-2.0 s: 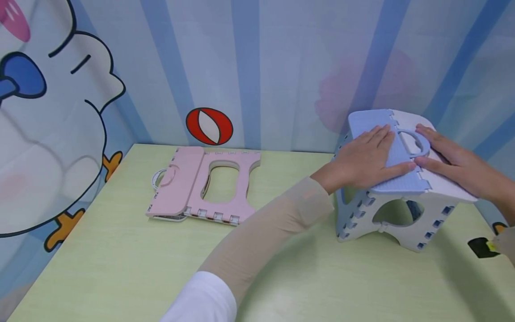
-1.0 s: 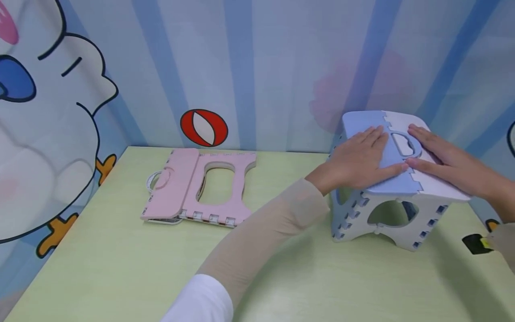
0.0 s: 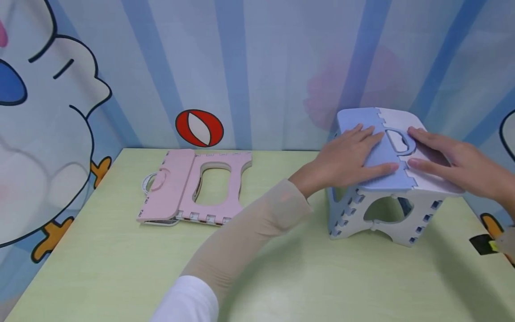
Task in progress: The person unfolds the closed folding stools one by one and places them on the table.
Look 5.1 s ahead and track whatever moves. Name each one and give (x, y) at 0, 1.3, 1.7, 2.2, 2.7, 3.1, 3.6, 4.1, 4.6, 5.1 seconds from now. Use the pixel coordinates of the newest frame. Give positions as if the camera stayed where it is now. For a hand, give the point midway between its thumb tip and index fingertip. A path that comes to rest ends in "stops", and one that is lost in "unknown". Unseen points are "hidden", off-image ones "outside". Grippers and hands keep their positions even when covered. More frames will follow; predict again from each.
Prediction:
left hand: (378, 149) (355, 171) (337, 181) (308, 187) (278, 184) (260, 183) (231, 176) (202, 171) (171, 166) (157, 170)
right hand: (398, 146) (373, 176) (355, 185) (327, 197) (292, 207) (270, 210) (256, 205) (248, 199) (233, 202) (230, 208)

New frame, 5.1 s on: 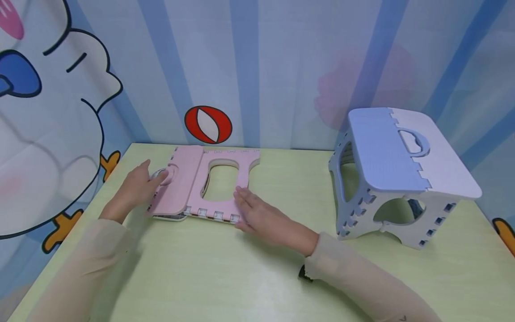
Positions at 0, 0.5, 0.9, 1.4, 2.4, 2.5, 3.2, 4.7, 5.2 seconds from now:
pink and white folding stool: (204, 184) (203, 184) (203, 184) (203, 183) (206, 174) (205, 173) (209, 169) (226, 157) (232, 156)
left hand: (166, 165) (167, 170) (169, 172) (167, 172) (164, 152) (164, 150) (164, 139) (188, 114) (196, 111)
right hand: (238, 206) (232, 214) (229, 214) (238, 205) (247, 204) (248, 204) (248, 203) (255, 203) (258, 200)

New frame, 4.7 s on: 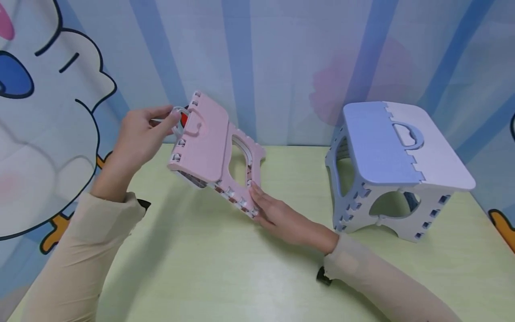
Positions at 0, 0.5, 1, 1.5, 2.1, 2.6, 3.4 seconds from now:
pink and white folding stool: (220, 155) (225, 154) (229, 152) (237, 150) (247, 147) (250, 147) (257, 147)
left hand: (183, 113) (190, 109) (201, 105) (216, 100) (236, 96) (244, 96) (256, 96)
right hand: (253, 200) (255, 197) (255, 197) (258, 193) (261, 192) stops

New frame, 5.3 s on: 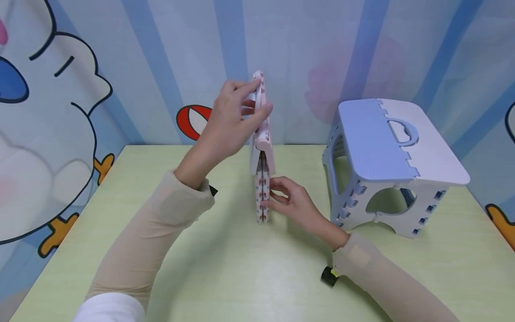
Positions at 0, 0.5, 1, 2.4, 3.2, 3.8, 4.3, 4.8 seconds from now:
pink and white folding stool: (262, 147) (259, 147) (259, 147) (260, 147) (257, 147) (253, 148) (250, 148) (249, 149)
left hand: (265, 99) (232, 112) (246, 172) (257, 189) (252, 189) (246, 186) (243, 186) (240, 186)

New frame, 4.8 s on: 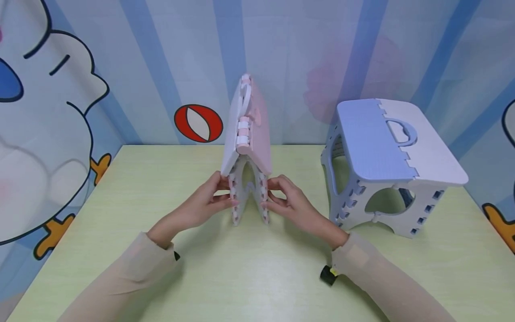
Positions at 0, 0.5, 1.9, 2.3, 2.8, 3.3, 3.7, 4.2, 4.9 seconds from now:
left hand: (238, 186) (234, 187) (225, 184) (223, 185) (221, 185) (218, 185) (217, 186) stops

